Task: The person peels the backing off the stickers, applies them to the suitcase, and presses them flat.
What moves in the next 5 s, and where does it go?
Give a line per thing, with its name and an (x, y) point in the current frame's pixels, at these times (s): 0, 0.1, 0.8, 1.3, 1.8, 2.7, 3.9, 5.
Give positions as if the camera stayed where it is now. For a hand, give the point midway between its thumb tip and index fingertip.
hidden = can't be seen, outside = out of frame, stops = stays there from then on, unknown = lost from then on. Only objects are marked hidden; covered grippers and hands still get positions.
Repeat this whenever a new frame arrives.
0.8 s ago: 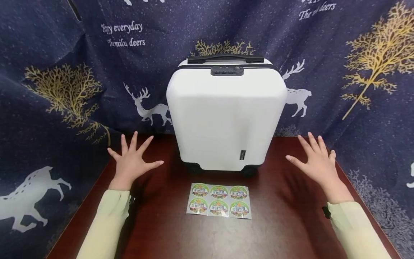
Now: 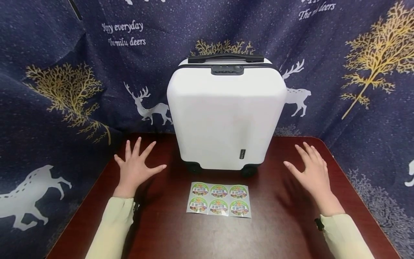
left hand: (157, 154) (158, 156) (164, 165) (170, 171) (178, 178) (188, 184) (190, 185) (193, 183)
right hand: (291, 153) (290, 156) (278, 169) (266, 175) (251, 180) (226, 186) (205, 190) (203, 189)

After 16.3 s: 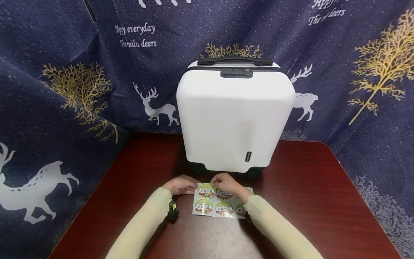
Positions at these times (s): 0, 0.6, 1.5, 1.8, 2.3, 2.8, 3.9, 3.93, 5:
round green sticker: (207, 191) (206, 188) (207, 174) (206, 167) (206, 156) (205, 144) (205, 124) (205, 124) (199, 119)
right hand: (211, 186) (210, 184) (211, 169) (211, 162) (212, 151) (211, 139) (210, 119) (210, 119) (202, 115)

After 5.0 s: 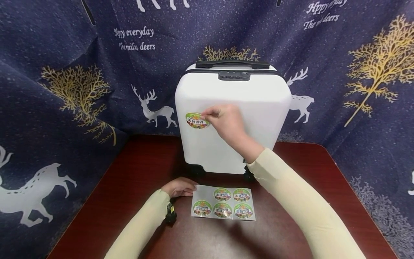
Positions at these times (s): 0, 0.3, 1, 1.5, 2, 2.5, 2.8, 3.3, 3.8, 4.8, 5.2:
right hand: (201, 117) (201, 115) (201, 114) (202, 114) (202, 113) (203, 113) (205, 114) (205, 122) (210, 132) (214, 166) (218, 175)

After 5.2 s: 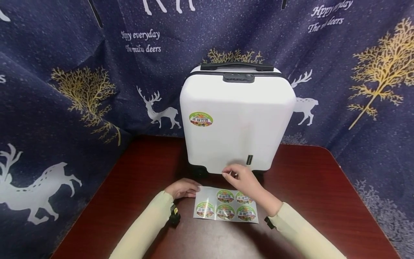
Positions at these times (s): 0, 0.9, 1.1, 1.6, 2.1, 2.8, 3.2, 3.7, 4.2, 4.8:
left hand: (200, 190) (199, 190) (200, 190) (199, 190) (200, 191) (208, 191) (213, 193) (215, 195) stops
right hand: (222, 176) (227, 191) (226, 192) (226, 192) (226, 192) (226, 194) stops

